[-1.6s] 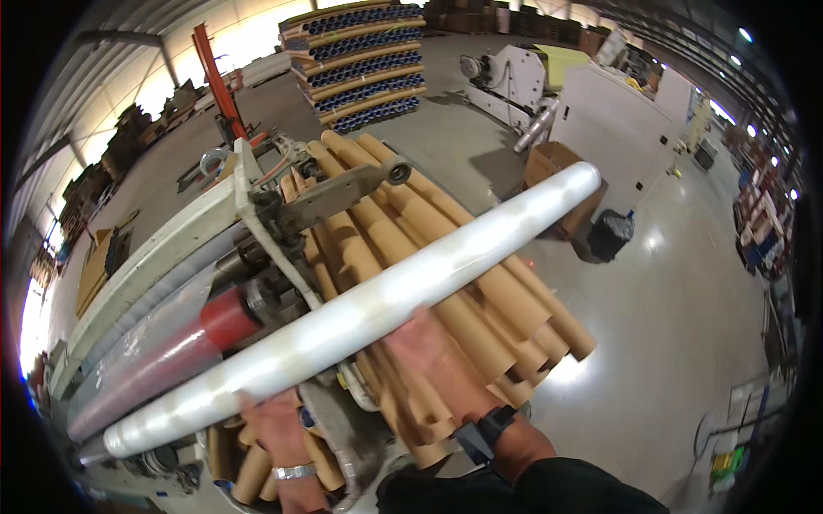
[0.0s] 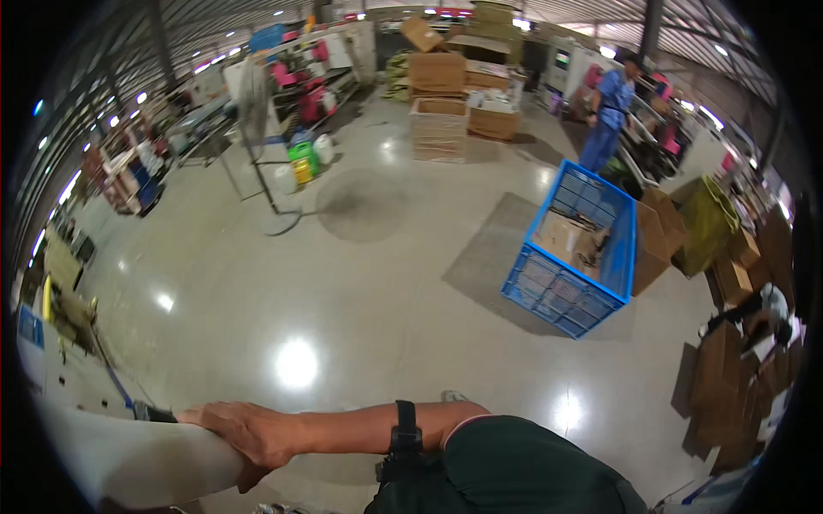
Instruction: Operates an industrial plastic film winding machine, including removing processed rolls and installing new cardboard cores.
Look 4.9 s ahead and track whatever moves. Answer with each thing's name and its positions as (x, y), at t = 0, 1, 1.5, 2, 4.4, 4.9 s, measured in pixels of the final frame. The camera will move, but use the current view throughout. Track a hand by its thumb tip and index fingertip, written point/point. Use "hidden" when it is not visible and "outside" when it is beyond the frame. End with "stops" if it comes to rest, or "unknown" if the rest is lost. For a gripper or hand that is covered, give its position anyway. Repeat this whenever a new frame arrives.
white plastic film roll: (141, 460) (572, 201) (597, 186) (573, 201) hidden hidden
right hand: (251, 485)/(182, 418) (568, 216)/(558, 219) (578, 231)/(584, 236) (505, 325)/(503, 324) (134, 499)/(114, 487) unknown

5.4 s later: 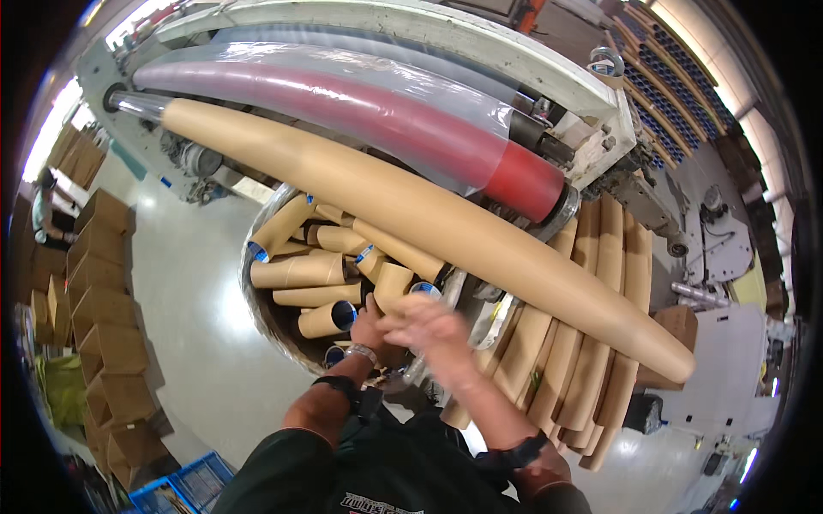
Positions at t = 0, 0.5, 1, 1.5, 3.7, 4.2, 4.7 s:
long cardboard core: (431, 218) (431, 218) (200, 110) (191, 115) (139, 104) stops
short cardboard core: (390, 288) (419, 348) (603, 321) (376, 189) hidden hidden hidden
left hand: (384, 324)/(361, 297) (386, 372)/(397, 299) (297, 183)/(308, 120) (254, 165)/(247, 113) (95, 126)/(97, 124) (89, 131)/(93, 129) (80, 105)/(76, 101)
right hand: (416, 336)/(404, 314) (418, 379)/(428, 332) (577, 341)/(604, 290) (335, 200)/(347, 143) (160, 79)/(172, 61) (161, 80)/(175, 62) (164, 76)/(177, 57)

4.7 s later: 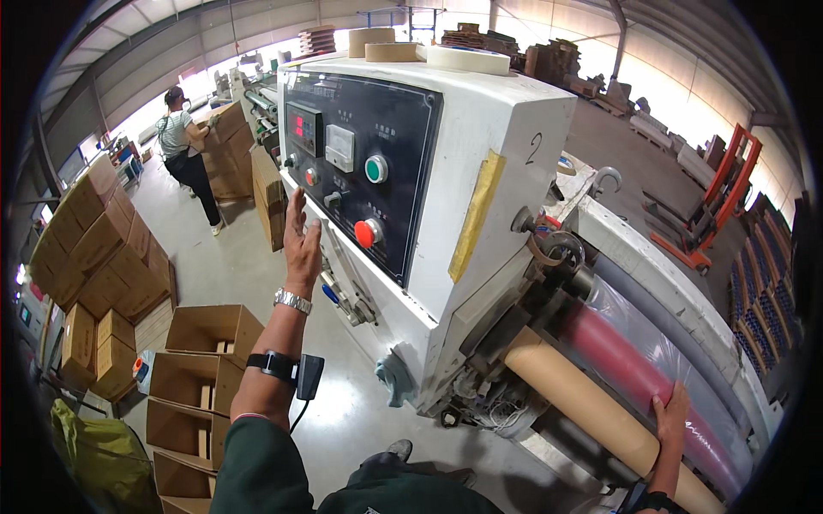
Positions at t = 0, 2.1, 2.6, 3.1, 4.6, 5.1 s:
right hand: (657, 400)/(681, 382) (527, 479)/(552, 460) (503, 476)/(518, 464) outside outside outside

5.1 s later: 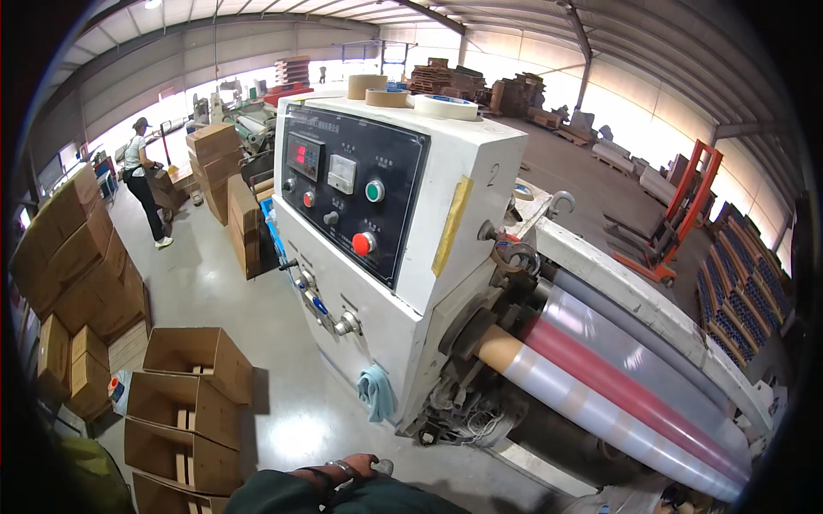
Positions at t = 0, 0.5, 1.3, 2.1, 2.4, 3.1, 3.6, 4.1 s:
left hand: (377, 475)/(377, 462) (362, 482)/(359, 470) (374, 466)/(372, 466) (445, 507)/(441, 497) (445, 500)/(450, 501) (467, 492)/(465, 485) (465, 509)/(475, 502) (456, 513)/(461, 507)

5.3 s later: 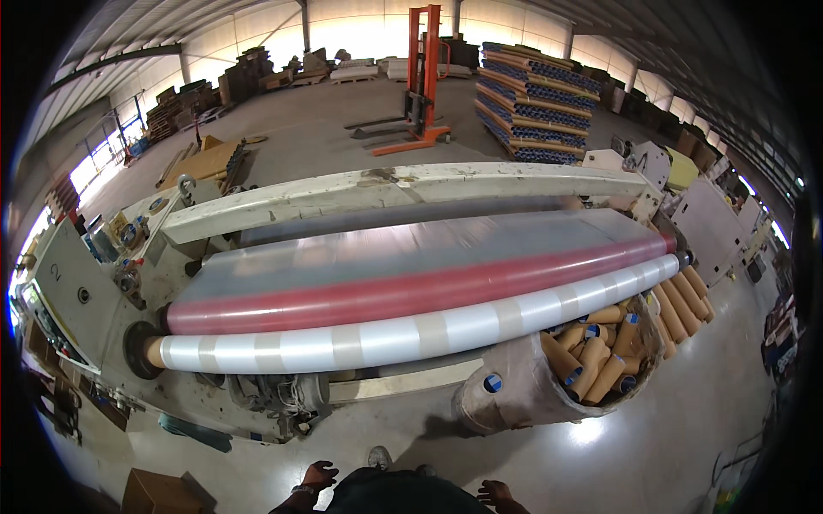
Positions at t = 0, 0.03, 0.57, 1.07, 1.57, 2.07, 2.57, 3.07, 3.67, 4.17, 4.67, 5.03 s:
left hand: (337, 476)/(334, 468) (336, 478)/(333, 469) (341, 478)/(339, 470) (335, 472)/(332, 462) (351, 478)/(349, 469) (352, 497)/(355, 490) (345, 505)/(341, 498) outside/(313, 509) outside outside/(291, 508) (266, 505)/(265, 498) (234, 485)/(234, 479)
right hand: (485, 482)/(483, 484) (484, 482)/(483, 484) (490, 481)/(486, 484) (488, 483)/(483, 487) (498, 489)/(495, 491) (502, 488)/(500, 491) (495, 481)/(493, 482) (452, 499)/(453, 498) (422, 491)/(424, 492) (415, 482)/(417, 485) (378, 450)/(379, 454) (367, 493)/(371, 494)

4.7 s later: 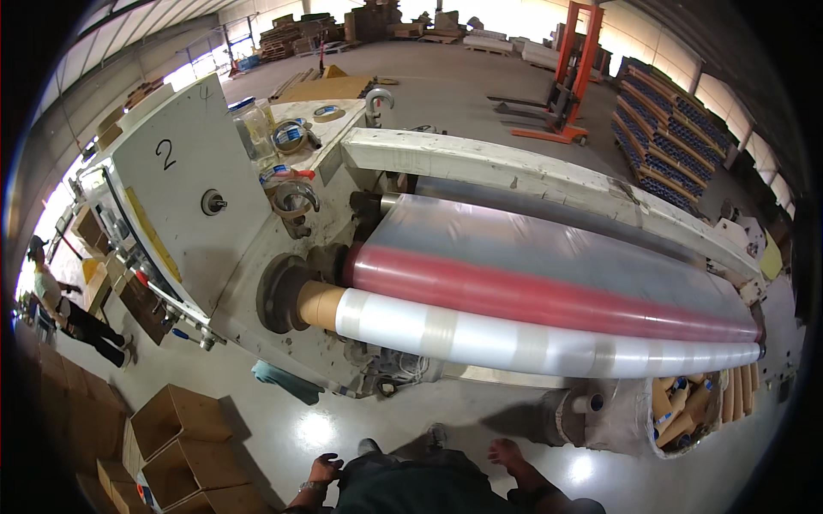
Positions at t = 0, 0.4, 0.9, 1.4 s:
left hand: (342, 470)/(342, 462) (311, 441)/(312, 434) (322, 458)/(323, 449) (301, 459)/(302, 452)
right hand: (494, 441)/(490, 444) (468, 481)/(465, 482) (473, 495)/(473, 495) (446, 469)/(444, 469)

